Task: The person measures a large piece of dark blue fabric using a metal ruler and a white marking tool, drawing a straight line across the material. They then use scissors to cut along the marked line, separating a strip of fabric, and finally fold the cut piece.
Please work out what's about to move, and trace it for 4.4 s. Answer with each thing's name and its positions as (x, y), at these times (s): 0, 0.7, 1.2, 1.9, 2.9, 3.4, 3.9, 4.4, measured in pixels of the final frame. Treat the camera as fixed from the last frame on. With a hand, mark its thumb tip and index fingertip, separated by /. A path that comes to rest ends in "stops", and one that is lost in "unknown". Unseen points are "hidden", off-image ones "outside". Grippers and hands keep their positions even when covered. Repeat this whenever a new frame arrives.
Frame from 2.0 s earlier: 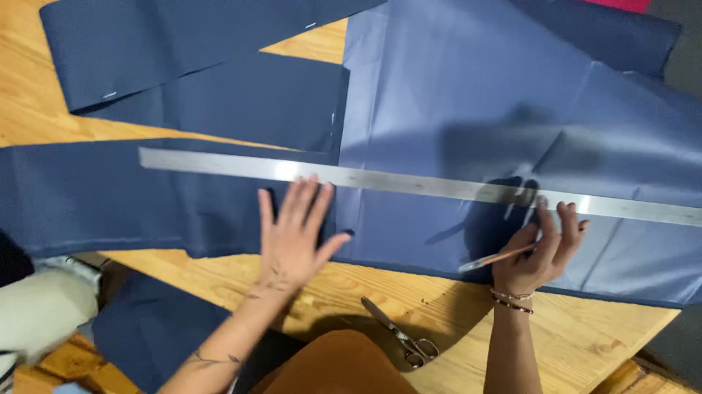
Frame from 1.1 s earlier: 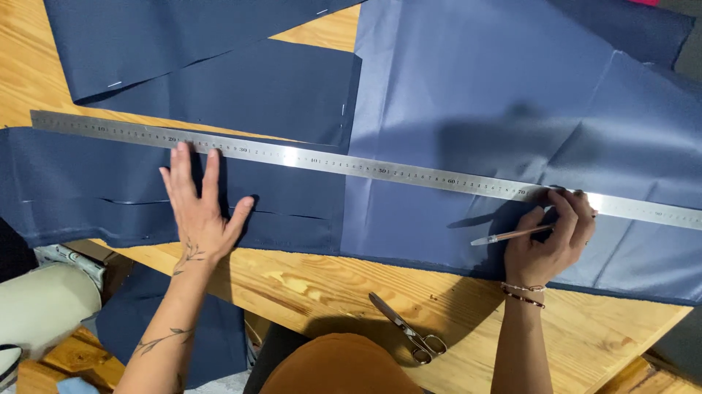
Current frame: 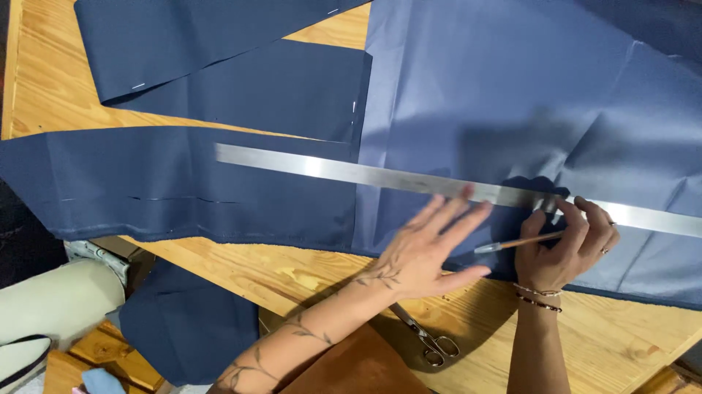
long metal ruler: (461, 190) (511, 186) (534, 184) (529, 181) (528, 176) (531, 174) (574, 178) (609, 173)
orange pen with clear cap: (519, 242) (557, 248) (571, 259) (578, 258) (623, 238) (622, 236) (637, 230) (621, 237)
left hand: (487, 269)/(490, 205) (418, 226)/(396, 172) (428, 220)/(428, 178) (448, 210)/(448, 168) (435, 205)/(435, 164) (434, 207)/(437, 165) (442, 206)/(443, 164) (450, 204)/(454, 163)
right hand: (547, 209)/(558, 202) (590, 220)/(605, 208) (585, 230)/(630, 214) (607, 223)/(640, 210) (661, 202)/(686, 182) (662, 203)/(684, 182) (675, 200)/(688, 192) (673, 207)/(693, 180)

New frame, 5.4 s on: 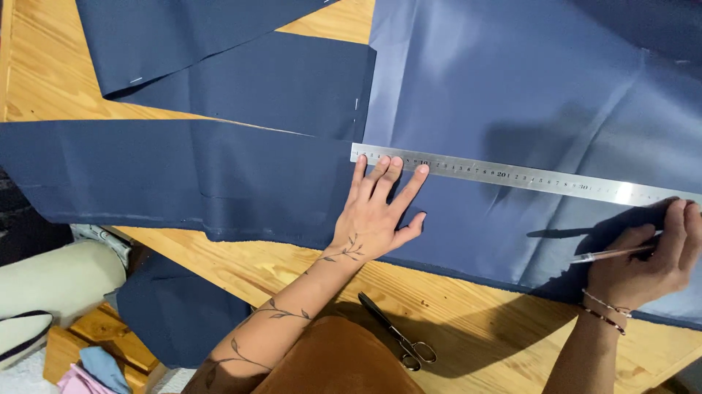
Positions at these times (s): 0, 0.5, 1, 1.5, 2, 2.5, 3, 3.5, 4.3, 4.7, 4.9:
long metal ruler: (526, 178) (524, 178) (532, 180) (537, 180) (518, 185) (508, 189) (498, 184) (495, 186) stops
orange pen with clear cap: (612, 254) (611, 254) (613, 255) (615, 254) (597, 260) (588, 259) (582, 273) (575, 266) stops
large dark blue fabric: (441, 146) (441, 146) (441, 146) (441, 146) (441, 146) (441, 146) (441, 146) (441, 146) (432, 158) stops
left hand: (423, 212)/(425, 170) (423, 213)/(424, 169) (424, 211)/(425, 169) (424, 211)/(423, 169) (386, 163)/(373, 110) (362, 179)/(335, 93) (394, 201)/(371, 148) (359, 198)/(336, 160) (81, 168)/(51, 174) (90, 130)/(43, 130) (86, 130)/(41, 133)
right hand: (656, 229)/(678, 200) (657, 228)/(674, 202) (657, 226)/(678, 202) (657, 224)/(680, 202) (634, 231)/(657, 205) (624, 218)/(648, 207) (610, 228)/(626, 211) (589, 218)/(620, 211) stops

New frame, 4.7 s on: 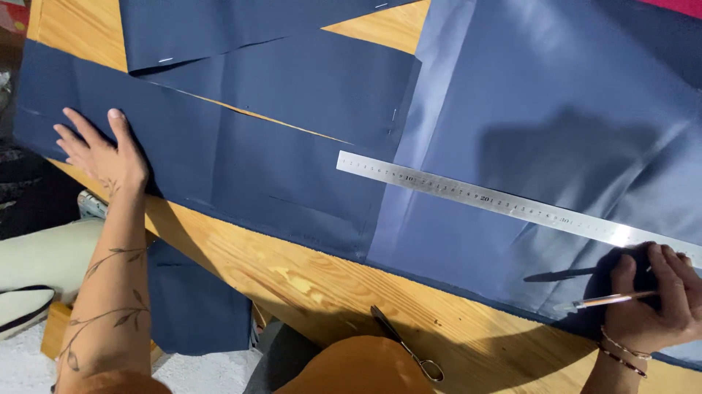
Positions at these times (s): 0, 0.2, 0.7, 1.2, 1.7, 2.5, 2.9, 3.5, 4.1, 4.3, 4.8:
long metal ruler: (518, 208) (521, 209) (526, 211) (526, 211) (533, 212) (538, 210) (539, 208) (551, 211) (527, 203) (516, 202) (509, 201)
orange pen with clear cap: (609, 300) (606, 300) (607, 301) (604, 300) (606, 299) (607, 303) (612, 300) (616, 303) (631, 311) (634, 294) (634, 296)
left hand: (111, 114)/(63, 111) (108, 114)/(61, 113) (240, 110)/(213, 57) (218, 101)/(202, 74) (356, 162)/(352, 109) (440, 240)/(429, 190) (422, 226)/(412, 178) (424, 223)/(414, 178) (418, 223)/(394, 177) (418, 219)/(383, 174) (418, 222)/(395, 176)
right hand: (633, 253)/(655, 248) (628, 250)/(654, 249) (631, 252)/(655, 248) (627, 251)/(652, 247) (628, 251)/(654, 248) (633, 256)/(657, 247) (637, 255)/(662, 242) (647, 259)/(671, 245) (685, 269)/(698, 250) (682, 261)/(701, 245) (681, 259)/(697, 244)

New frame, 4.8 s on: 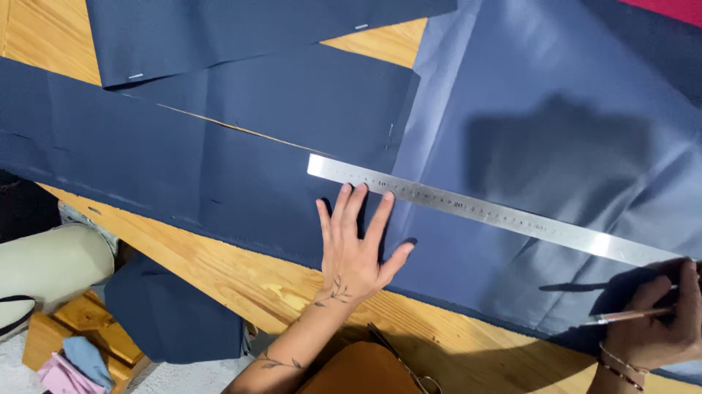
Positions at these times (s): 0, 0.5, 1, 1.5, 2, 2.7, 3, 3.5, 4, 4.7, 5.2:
long metal ruler: (505, 220) (496, 215) (493, 213) (495, 215) (499, 216) (571, 229) (595, 233) (532, 217) (510, 208) (571, 229) (605, 236)
left hand: (412, 242)/(388, 196) (416, 240)/(393, 193) (416, 238)/(392, 191) (418, 238)/(397, 192) (416, 237)/(401, 191) (427, 240)/(406, 193) (430, 240)/(413, 194) (417, 240)/(397, 191) (417, 238)/(395, 190) (422, 240)/(401, 192) (431, 240)/(409, 193)
right hand: (674, 279)/(691, 265) (669, 285)/(688, 267) (670, 279)/(687, 270) (672, 284)/(688, 278) (672, 282)/(683, 268) (699, 284)/outside (690, 282)/outside (684, 280)/outside (673, 280)/(693, 254) (694, 286)/outside (698, 284)/outside

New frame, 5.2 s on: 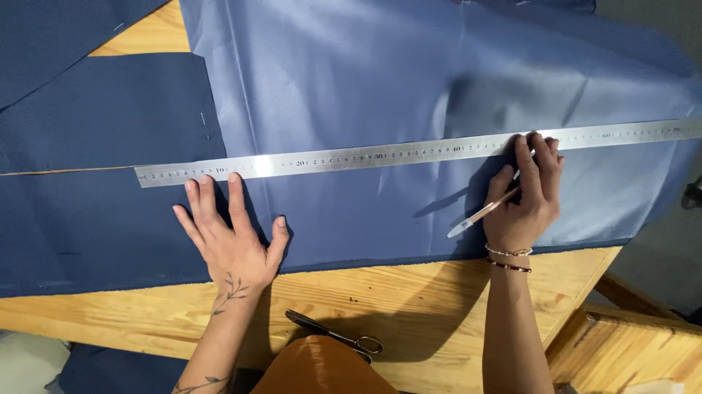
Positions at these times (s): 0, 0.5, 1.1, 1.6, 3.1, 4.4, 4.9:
long metal ruler: (421, 152) (417, 159) (387, 162) (424, 171) (431, 197) (442, 186) (443, 182)
orange pen with clear cap: (486, 210) (484, 210) (485, 208) (483, 211) (452, 248) (410, 209) (403, 202)
left hand: (280, 214)/(234, 177) (279, 214)/(232, 178) (273, 217)/(228, 182) (264, 228)/(232, 203) (284, 339)/(288, 325) (115, 283)/(84, 266) (92, 296)/(71, 273)
right hand: (514, 165)/(521, 140) (519, 167)/(522, 149) (516, 168)/(526, 144) (519, 176)/(527, 152) (480, 216)/(487, 190) (428, 189)/(438, 169) (414, 180)/(425, 167)

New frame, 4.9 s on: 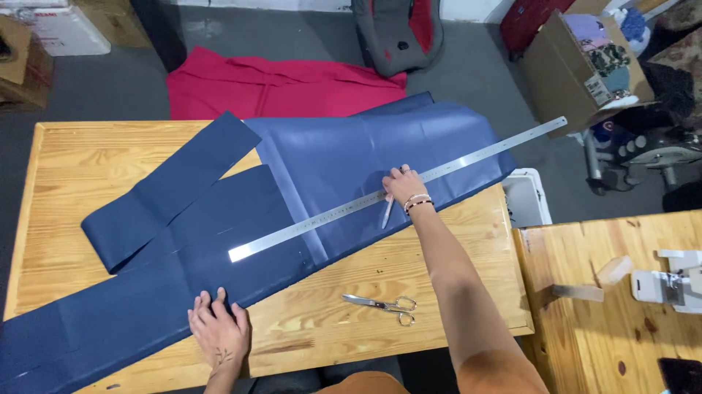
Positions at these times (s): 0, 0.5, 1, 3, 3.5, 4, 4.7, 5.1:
long metal ruler: (401, 187) (411, 187) (379, 133) (549, 355) (556, 353) stops
orange pen with clear cap: (388, 210) (388, 208) (375, 169) (510, 315) (543, 338) (596, 382) hidden hidden
metal scissors: (382, 305) (382, 305) (382, 305) (382, 305) (382, 305) (382, 305) (392, 315) (380, 282)
right hand: (387, 195)/(389, 185) (389, 188)/(389, 184) (385, 139)/(384, 136) (528, 304)/(542, 298) (573, 340)/(578, 334) (577, 366)/(602, 364) (415, 323)/(407, 306) (369, 308)/(380, 299)

